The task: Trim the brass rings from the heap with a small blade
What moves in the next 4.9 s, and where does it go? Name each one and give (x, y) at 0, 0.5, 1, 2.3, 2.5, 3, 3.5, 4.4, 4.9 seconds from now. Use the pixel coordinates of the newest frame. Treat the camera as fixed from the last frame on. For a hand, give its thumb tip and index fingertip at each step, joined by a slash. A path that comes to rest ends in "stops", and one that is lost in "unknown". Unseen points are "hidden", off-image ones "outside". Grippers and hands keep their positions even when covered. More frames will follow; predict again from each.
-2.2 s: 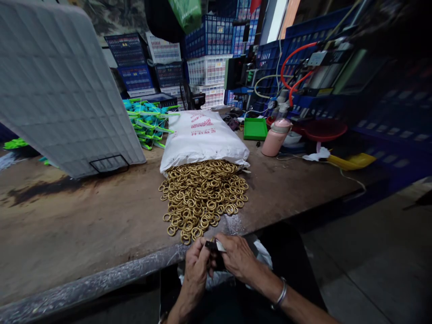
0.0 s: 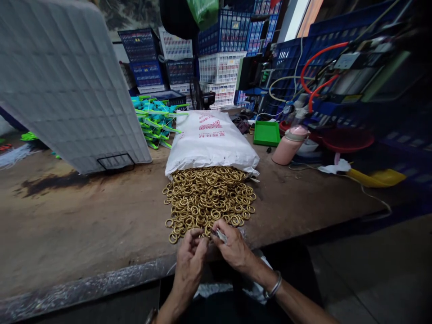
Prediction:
small blade with white-wrapped handle: (220, 235) (221, 223) (221, 225) (212, 241) (204, 247) (209, 236) (211, 234) (216, 234) (202, 249)
brass ring: (209, 233) (209, 233) (209, 234) (170, 246) (166, 248) hidden hidden hidden hidden
brass ring: hidden hidden hidden hidden hidden (200, 244) (199, 237) (197, 245) (163, 246)
left hand: (206, 237)/(205, 236) (210, 233)/(211, 238) (208, 232)/(209, 242) (169, 243)/(172, 247) (166, 245)/(168, 243) (188, 237)/(189, 236) (200, 238)/(202, 248) (192, 243)/(193, 251) (163, 240)/(167, 239)
right hand: (214, 235)/(214, 235) (213, 224)/(216, 240) (212, 224)/(214, 233) (220, 246)/(209, 238) (213, 254)/(200, 235) (207, 239)/(202, 237) (200, 231)/(205, 240) (223, 241)/(215, 236) (208, 252)/(201, 240)

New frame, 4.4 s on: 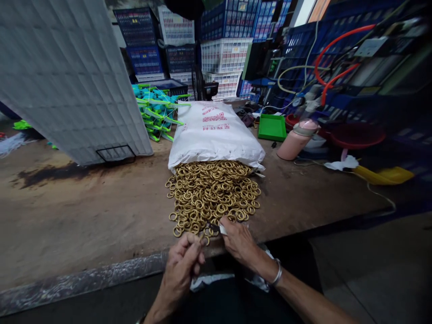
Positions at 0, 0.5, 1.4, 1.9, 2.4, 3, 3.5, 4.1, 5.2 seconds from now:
small blade with white-wrapped handle: (221, 229) (206, 243) (219, 222) (222, 218) (221, 229) (224, 223) (212, 232) (198, 242) (201, 237)
brass ring: (203, 240) (168, 241) hidden hidden hidden hidden hidden hidden hidden
brass ring: hidden hidden (208, 231) (211, 231) (209, 231) (211, 232) (203, 235) (143, 244) hidden
handful of brass rings: hidden (166, 257) hidden hidden hidden hidden hidden (141, 265) hidden
left hand: (199, 238)/(199, 246) (168, 235)/(172, 234) (205, 236)/(207, 227) (206, 233)/(214, 230) (208, 235)/(214, 237) (210, 232)/(212, 243) (208, 238)/(207, 247) (144, 242)/(147, 242) (191, 239)/(192, 240)
right hand: (228, 236)/(220, 230) (212, 246)/(205, 234) (212, 228)/(213, 230) (212, 224)/(214, 227) (210, 227)/(217, 238) (216, 223)/(215, 233) (226, 233)/(218, 229) (205, 245)/(196, 238) (198, 239)/(197, 243)

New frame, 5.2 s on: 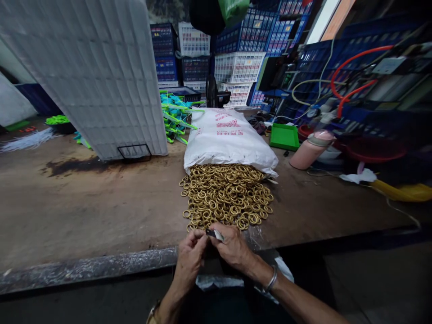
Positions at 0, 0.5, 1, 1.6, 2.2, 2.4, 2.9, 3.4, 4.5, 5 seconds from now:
small blade with white-wrapped handle: (216, 235) (224, 226) (225, 225) (222, 231) (215, 233) (221, 223) (217, 235) (214, 246) (222, 224) (221, 229)
brass ring: (207, 234) (212, 234) (215, 233) (210, 230) (205, 228) (210, 233) (168, 226) hidden hidden hidden
left hand: (208, 234)/(207, 237) (212, 234)/(214, 238) (214, 230)/(215, 240) (207, 227)/(209, 235) (209, 228)/(209, 239) (209, 233)/(209, 245) (168, 223)/(169, 228) (171, 231)/(174, 231) (211, 235)/(213, 232) (211, 236)/(213, 233)
right hand: (212, 236)/(211, 240) (214, 225)/(218, 241) (216, 224)/(219, 234) (218, 232)/(213, 232) (224, 241)/(212, 231) (228, 230)/(219, 225) (219, 239)/(212, 233) (219, 248)/(213, 240) (211, 234)/(215, 240) (212, 226)/(222, 237)

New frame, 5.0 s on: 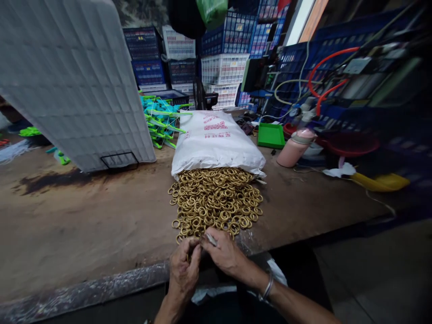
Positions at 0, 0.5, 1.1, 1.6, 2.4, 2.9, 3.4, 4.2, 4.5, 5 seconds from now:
small blade with white-wrapped handle: (211, 238) (217, 237) (220, 249) (224, 242) (232, 238) (235, 235) (237, 230) (249, 225) (249, 230) (248, 243)
brass ring: (201, 242) (206, 243) (210, 248) (218, 268) (213, 279) hidden hidden hidden hidden hidden
brass ring: hidden hidden hidden hidden hidden hidden hidden (237, 226) (236, 229) (231, 239)
handful of brass rings: hidden hidden hidden hidden (209, 293) (220, 285) hidden hidden hidden hidden
left hand: (200, 247)/(203, 243) (206, 244)/(208, 260) (208, 247)/(207, 259) (218, 267)/(215, 280) (212, 265)/(213, 268) (229, 261)/(227, 262) (235, 232)/(232, 231) (232, 224)/(230, 225) (233, 223)/(232, 222) (237, 247)/(239, 248)
right hand: (201, 237)/(212, 246) (208, 236)/(213, 249) (219, 251)/(216, 255) (233, 252)/(224, 248) (234, 239)/(230, 233) (240, 238)/(231, 230) (241, 233)/(233, 227) (242, 221)/(236, 217) (241, 227)/(237, 224) (239, 240)/(239, 251)

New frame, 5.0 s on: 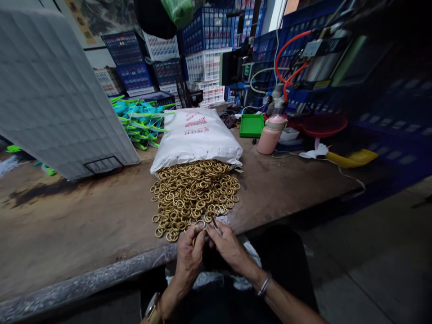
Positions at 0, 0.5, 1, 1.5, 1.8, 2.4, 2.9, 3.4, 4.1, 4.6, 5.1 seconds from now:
small blade with white-wrapped handle: (217, 228) (213, 235) (212, 238) (205, 247) (204, 248) (199, 228) (205, 234) (206, 232) (203, 242) (202, 239) (189, 230)
brass ring: (201, 226) (200, 241) (199, 245) (195, 244) (193, 245) hidden hidden hidden hidden hidden hidden
brass ring: hidden hidden hidden hidden hidden hidden (200, 226) (195, 242) (192, 242) (195, 258) hidden
handful of brass rings: hidden hidden hidden hidden hidden (184, 278) (183, 263) hidden hidden hidden (179, 279)
left hand: (205, 232)/(208, 233) (200, 242)/(201, 253) (197, 244)/(198, 254) (196, 242)/(196, 251) (195, 245)/(195, 258) (191, 251)/(195, 258) (188, 240)/(189, 245) (195, 242)/(196, 250) (190, 241)/(193, 250) (190, 256)/(192, 269) (186, 255)/(190, 253)
right hand: (208, 226)/(209, 236) (203, 238)/(204, 244) (205, 238)/(201, 245) (211, 253)/(201, 248) (212, 256)/(201, 251) (205, 230)/(202, 223) (208, 237)/(202, 231) (197, 234)/(199, 243) (203, 245)/(200, 247) (210, 244)/(202, 239) (193, 232)/(189, 227)

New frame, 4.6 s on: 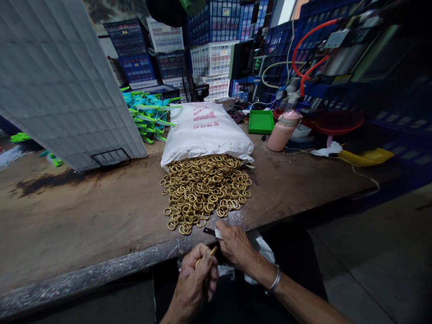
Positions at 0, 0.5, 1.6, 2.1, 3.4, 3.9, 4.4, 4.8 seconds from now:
small blade with white-wrapped handle: (215, 233) (201, 224) (221, 218) (219, 218) (207, 224) (220, 228) (222, 231) (223, 227)
left hand: (209, 249)/(210, 262) (203, 248)/(206, 247) (207, 225)/(208, 232) (210, 226)/(211, 236) (219, 249)/(221, 249) (220, 255)/(219, 269) unknown
right hand: (224, 238)/(215, 233) (206, 226)/(201, 221) (210, 219)/(213, 227) (211, 219)/(212, 228) (209, 227)/(206, 221) (217, 229)/(215, 227) (213, 231)/(217, 236) (216, 226)/(217, 234)

